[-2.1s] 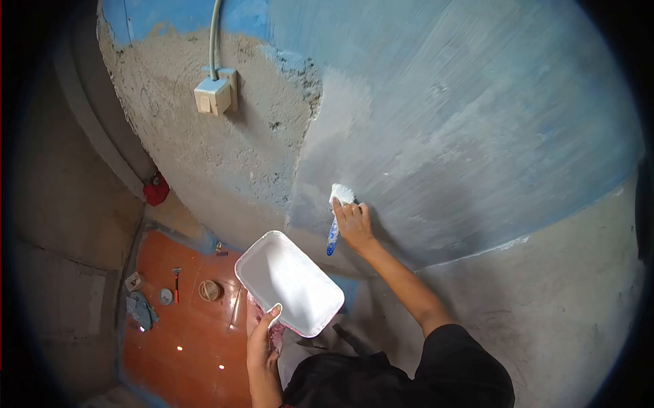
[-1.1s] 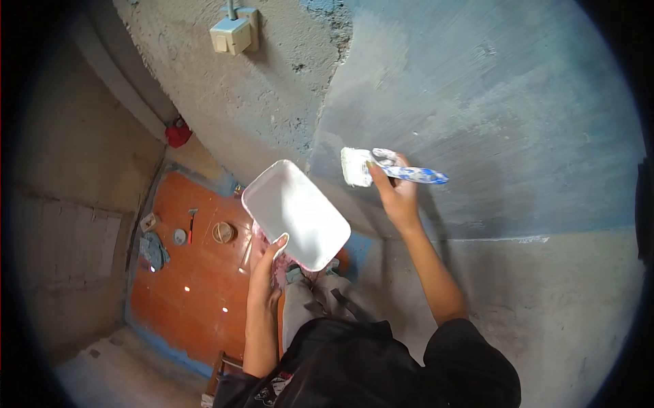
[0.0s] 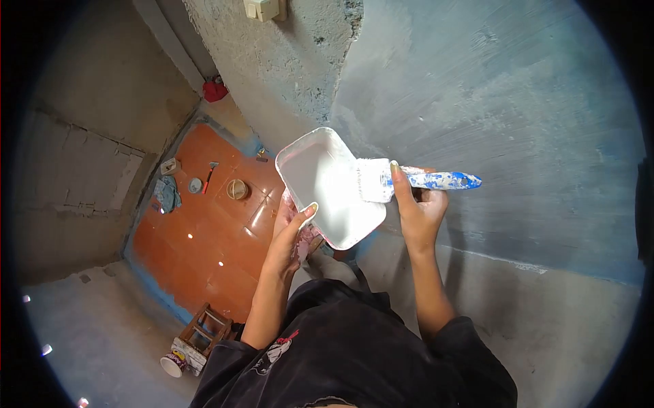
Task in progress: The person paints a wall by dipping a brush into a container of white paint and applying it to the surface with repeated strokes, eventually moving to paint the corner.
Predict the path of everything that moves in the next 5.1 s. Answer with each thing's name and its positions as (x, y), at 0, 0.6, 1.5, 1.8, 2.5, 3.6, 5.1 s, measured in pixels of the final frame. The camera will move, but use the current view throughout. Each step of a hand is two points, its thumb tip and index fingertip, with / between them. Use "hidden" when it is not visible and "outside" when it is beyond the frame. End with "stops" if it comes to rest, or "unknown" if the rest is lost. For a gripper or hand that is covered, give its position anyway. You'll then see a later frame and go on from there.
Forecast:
white rectangular paint container: (329, 188) (286, 168) (253, 177) (252, 178) (252, 187) (256, 188) (259, 167)
blue-handled paintbrush: (411, 181) (377, 152) (363, 70) (353, 75) (340, 98) (381, 84) (335, 102)
left hand: (311, 206)/(302, 180) (263, 185)/(263, 161) (229, 193)/(234, 177) (228, 194)/(235, 177) (229, 204)/(234, 188) (233, 204)/(239, 189) (232, 182)/(241, 165)
right hand: (396, 172)/(401, 170) (373, 142)/(380, 144) (367, 73)/(364, 47) (358, 74)/(357, 53) (344, 97)/(342, 80) (369, 79)/(377, 58) (341, 103)/(336, 83)

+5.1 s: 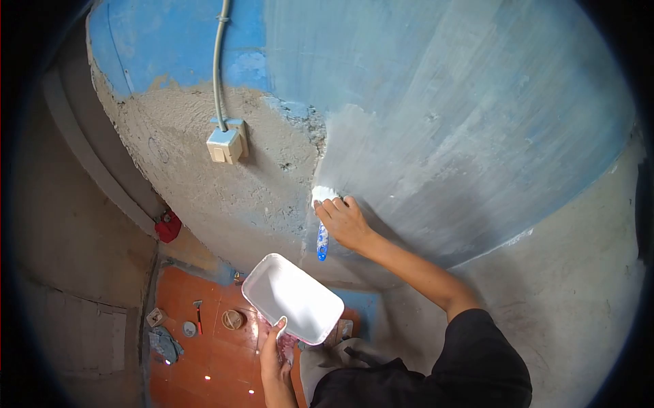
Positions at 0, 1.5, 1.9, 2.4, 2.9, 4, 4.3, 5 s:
white rectangular paint container: (292, 299) (315, 273) (318, 265) (322, 269) (320, 284) (320, 329) (321, 326) (325, 329)
blue-handled paintbrush: (324, 217) (384, 237) (388, 247) (374, 256) (366, 271) (357, 337) (350, 337) (344, 337)
left hand: (280, 322)/(272, 304) (312, 285)/(297, 271) (312, 273)/(301, 260) (316, 274)/(310, 263) (316, 291)/(311, 282) (312, 337)/(312, 329) (315, 330)/(315, 322) (320, 332)/(319, 328)
right hand: (328, 216)/(317, 200) (375, 234)/(379, 222) (382, 241)/(382, 238) (371, 252)/(370, 249) (368, 270)/(367, 266) (362, 337)/(359, 332) (354, 337)/(352, 334) (346, 337)/(345, 336)

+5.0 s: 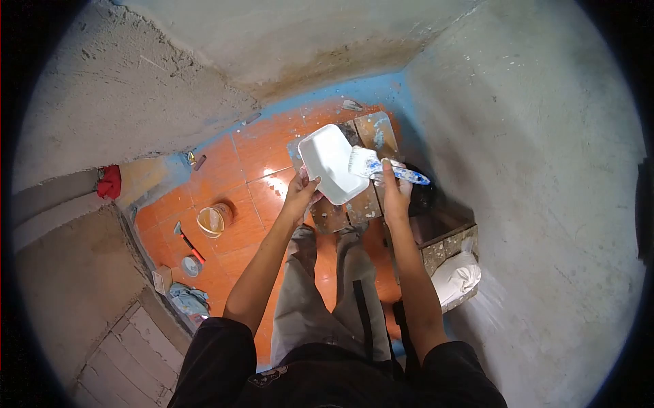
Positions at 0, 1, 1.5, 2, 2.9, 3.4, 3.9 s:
white rectangular paint container: (333, 164) (333, 164) (280, 178) (203, 169) (166, 143) (178, 141) (127, 145)
blue-handled paintbrush: (382, 167) (391, 153) (337, 161) (242, 157) (192, 124) (175, 132) (107, 134)
paint-spattered wooden plank stool: (347, 180) (352, 176) (304, 185) (224, 179) (181, 152) stops
left hand: (319, 178)/(316, 167) (307, 182)/(306, 184) (259, 197)/(257, 198) (190, 185)/(193, 186) (153, 154)/(161, 154) (159, 148)/(168, 149) (105, 161)/(122, 151)
right hand: (387, 163)/(383, 162) (402, 146)/(394, 148) (344, 153)/(342, 153) (243, 150)/(250, 147) (192, 117)/(200, 118) (176, 126)/(183, 124) (99, 132)/(108, 126)

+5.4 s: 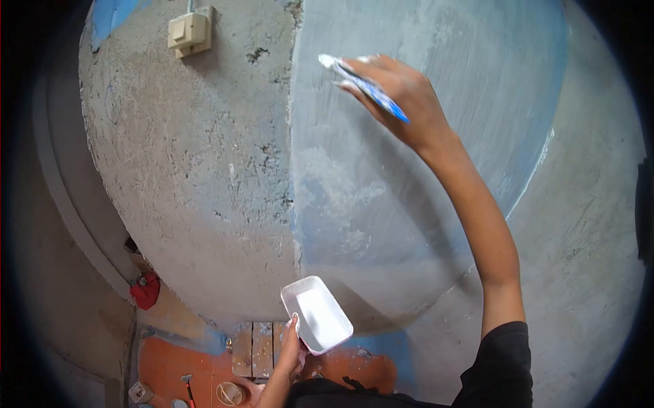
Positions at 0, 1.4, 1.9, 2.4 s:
white rectangular paint container: (317, 314) hidden hidden (286, 305)
blue-handled paintbrush: (360, 85) hidden hidden (316, 136)

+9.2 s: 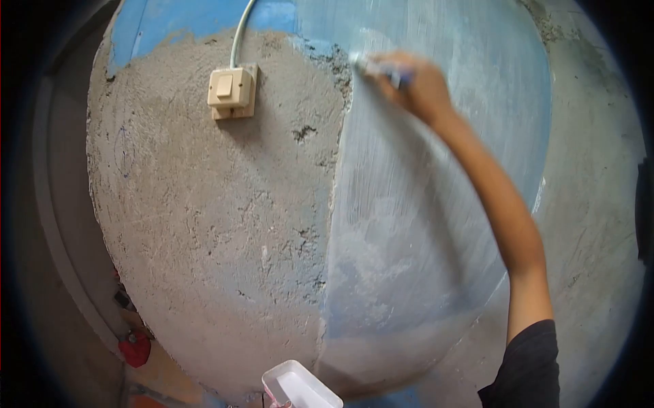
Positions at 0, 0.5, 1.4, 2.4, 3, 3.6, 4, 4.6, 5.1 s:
white rectangular paint container: (300, 389) (294, 398) (291, 400) (290, 407) (294, 397) (358, 392) (416, 386) (466, 372) (471, 363)
blue-handled paintbrush: (380, 68) (379, 182) (390, 148) (337, 338) (338, 346) (399, 377) (454, 372) (509, 354) (507, 351)
left hand: (285, 404)/(292, 400) (275, 407)/(279, 403) outside/(276, 406) outside outside/(276, 399) (351, 404)/(337, 392) (414, 397)/(398, 389) (463, 380)/(450, 376) (468, 368)/(456, 366)
right hand: (371, 72)/(369, 68) (374, 182)/(367, 164) (381, 148)/(379, 130) (340, 339)/(328, 327) (342, 343)/(337, 332) (386, 382)/(389, 378) (445, 376)/(448, 374) (506, 350)/(505, 352) (506, 346)/(503, 351)

